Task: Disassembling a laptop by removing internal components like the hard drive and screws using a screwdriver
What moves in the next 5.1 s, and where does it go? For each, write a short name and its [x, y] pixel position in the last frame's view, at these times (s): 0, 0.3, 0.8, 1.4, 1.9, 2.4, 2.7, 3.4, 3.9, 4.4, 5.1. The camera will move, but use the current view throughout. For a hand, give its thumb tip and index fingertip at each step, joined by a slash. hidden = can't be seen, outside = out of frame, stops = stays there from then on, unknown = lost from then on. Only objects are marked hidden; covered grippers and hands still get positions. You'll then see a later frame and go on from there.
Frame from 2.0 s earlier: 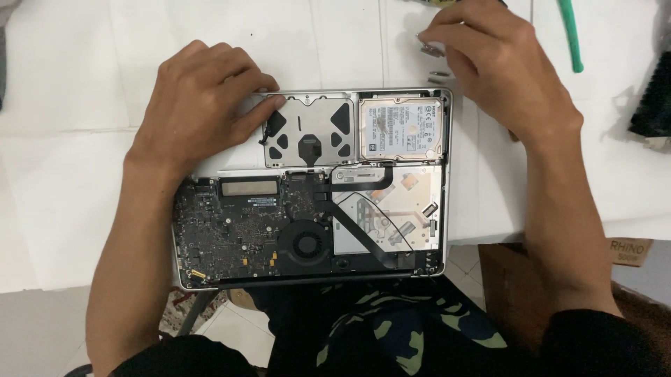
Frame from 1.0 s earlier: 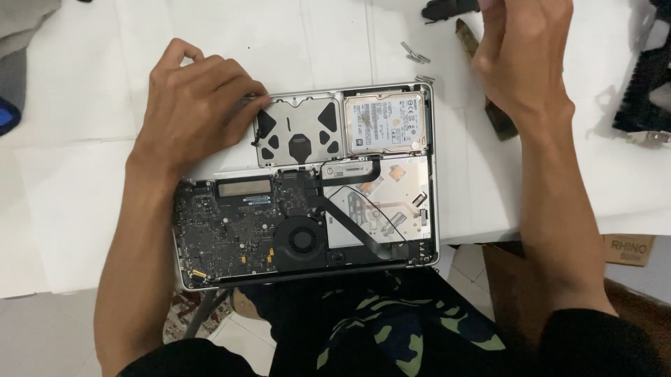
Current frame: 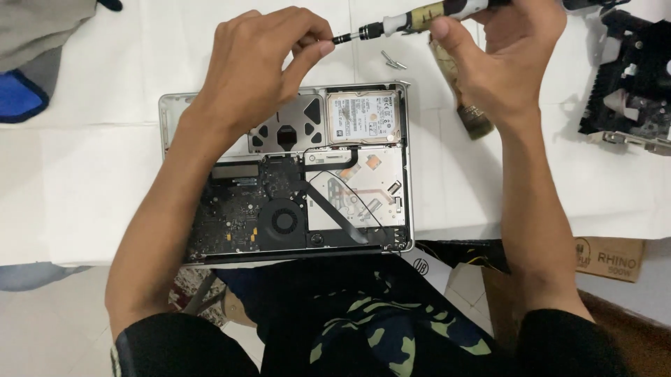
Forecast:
precision screwdriver with yellow taped handle: [425, 17] [398, 32] [382, 49] [382, 35] [380, 47] [381, 54] [377, 52] [386, 37] [396, 24] [414, 15] [406, 17]
left hand: [329, 42]/[322, 43] [307, 40]/[304, 53] [297, 38]/[288, 61] [302, 50]/[305, 47] [304, 53]/[304, 53] [309, 60]/[308, 58] [314, 72]/[315, 45] [333, 99]/[314, 90] [333, 97]/[310, 99] [339, 119]/[341, 106] [340, 128]/[348, 116]
right hand: [431, 10]/outside [408, 32]/[415, 23] [383, 53]/[392, 39] [383, 36]/[389, 17] [388, 40]/[388, 30] [374, 52]/[391, 42] [372, 54]/[387, 41] [385, 36]/[401, 25] [399, 19]/[412, 12] [431, 19]/[432, 4] [431, 17]/[423, 11]

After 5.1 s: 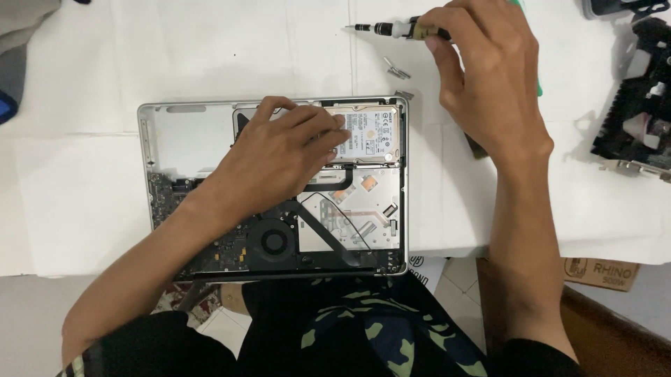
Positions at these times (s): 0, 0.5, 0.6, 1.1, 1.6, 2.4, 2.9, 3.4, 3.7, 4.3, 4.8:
precision screwdriver with yellow taped handle: [411, 30] [408, 52] [407, 54] [403, 52] [391, 49] [385, 45] [396, 38] stops
left hand: [334, 150]/[343, 136] [333, 150]/[345, 136] [331, 149]/[345, 135] [309, 159]/[344, 133] [309, 166]/[338, 137] [311, 168]/[339, 139] [305, 164]/[332, 136] [308, 168]/[334, 136] [303, 167]/[323, 144] [307, 167]/[330, 138] [308, 167]/[329, 136]
right hand: [440, 32]/[431, 28] [429, 70]/[417, 40] [425, 71]/[416, 43] [418, 69]/[413, 48] [413, 65]/[400, 56] [430, 93]/[379, 67] [436, 95]/[384, 79] [417, 90]/[368, 68] [402, 100]/[387, 89] [395, 91]/[386, 81] [414, 77]/[405, 70]

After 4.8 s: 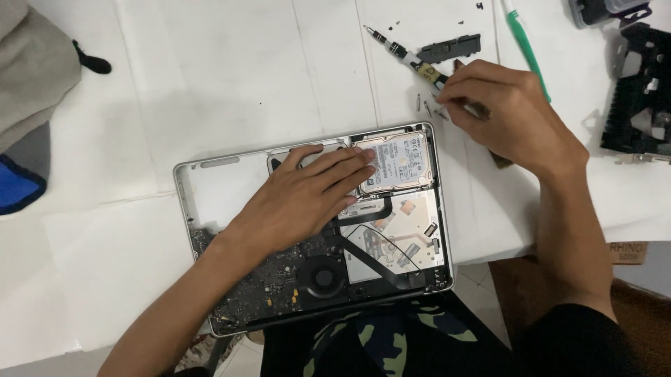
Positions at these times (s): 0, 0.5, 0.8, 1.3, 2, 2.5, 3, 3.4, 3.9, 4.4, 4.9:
left hand: [354, 201]/[371, 169] [353, 200]/[370, 168] [354, 201]/[371, 169] [354, 204]/[372, 169] [361, 200]/[379, 166] [364, 201]/[380, 167] [371, 197]/[386, 165] [372, 197]/[388, 164] [371, 197]/[386, 165] [362, 199]/[380, 168] [359, 203]/[380, 168]
right hand: [446, 104]/[437, 98] [451, 91]/[442, 85] [439, 125]/[428, 114] [434, 120]/[429, 109] [442, 117]/[431, 104] [446, 119]/[434, 96] [455, 90]/[445, 83] [464, 85]/[460, 77] [458, 92]/[455, 79] [456, 103]/[448, 96] [453, 107]/[444, 101]

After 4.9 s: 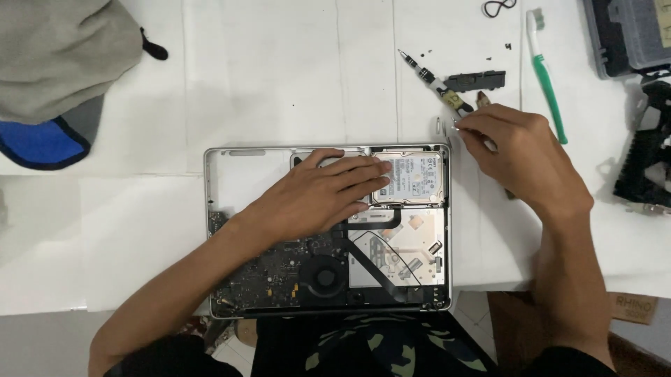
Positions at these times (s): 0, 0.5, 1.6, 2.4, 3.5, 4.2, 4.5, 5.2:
left hand: [365, 209]/[389, 180] [365, 209]/[387, 180] [363, 208]/[385, 182] [363, 207]/[383, 183] [350, 193]/[367, 160] [355, 185]/[364, 159] stops
right hand: [465, 132]/[457, 126] [464, 134]/[454, 120] [459, 148]/[436, 131] [461, 147]/[441, 136] [379, 184]/[378, 157] [426, 193]/[424, 128] [426, 189]/[421, 137] [436, 137]/[437, 134]

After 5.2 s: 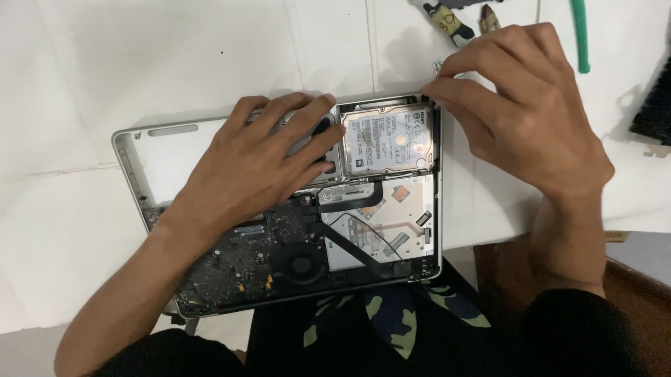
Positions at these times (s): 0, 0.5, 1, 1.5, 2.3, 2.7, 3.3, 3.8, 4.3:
left hand: [329, 161]/[336, 126] [330, 158]/[336, 126] [330, 159]/[338, 125] [330, 157]/[338, 127] [330, 156]/[340, 125] [331, 164]/[337, 136] [332, 173]/[325, 146] [333, 178]/[328, 145] [330, 173]/[327, 138]
right hand: [429, 85]/[431, 83] [434, 83]/[425, 90] [429, 88]/[426, 93] [428, 91]/[423, 93] [365, 171]/[351, 137] [361, 160]/[350, 141] [357, 208]/[359, 194] [360, 217]/[369, 207] [394, 135]/[362, 140]

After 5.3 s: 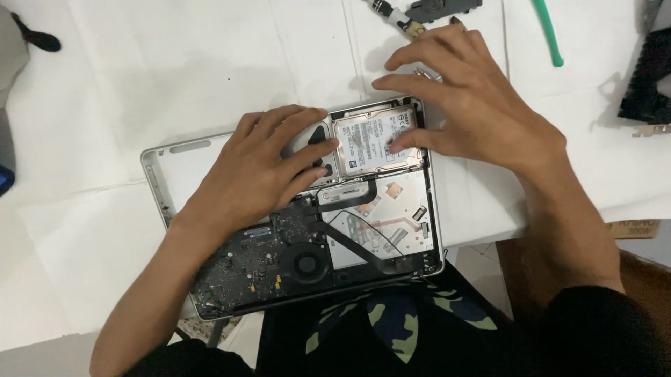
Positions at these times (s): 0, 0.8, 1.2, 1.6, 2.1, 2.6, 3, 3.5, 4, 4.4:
left hand: [322, 172]/[333, 143] [323, 167]/[332, 141] [323, 165]/[330, 140] [324, 165]/[331, 141] [320, 164]/[330, 143] [274, 145]/[277, 133] [164, 247]/[138, 200] [207, 268]/[158, 230] [189, 250]/[163, 217] [317, 140]/[318, 134]
right hand: [392, 149]/[379, 83] [497, 5]/[478, 19] [437, 80]/[423, 74] [425, 71]/[420, 69] [426, 91]/[410, 82] [439, 77]/[403, 99] [383, 244]/[317, 242] [291, 240]/[225, 248] [467, 54]/[456, 42] [441, 34]/[449, 24]

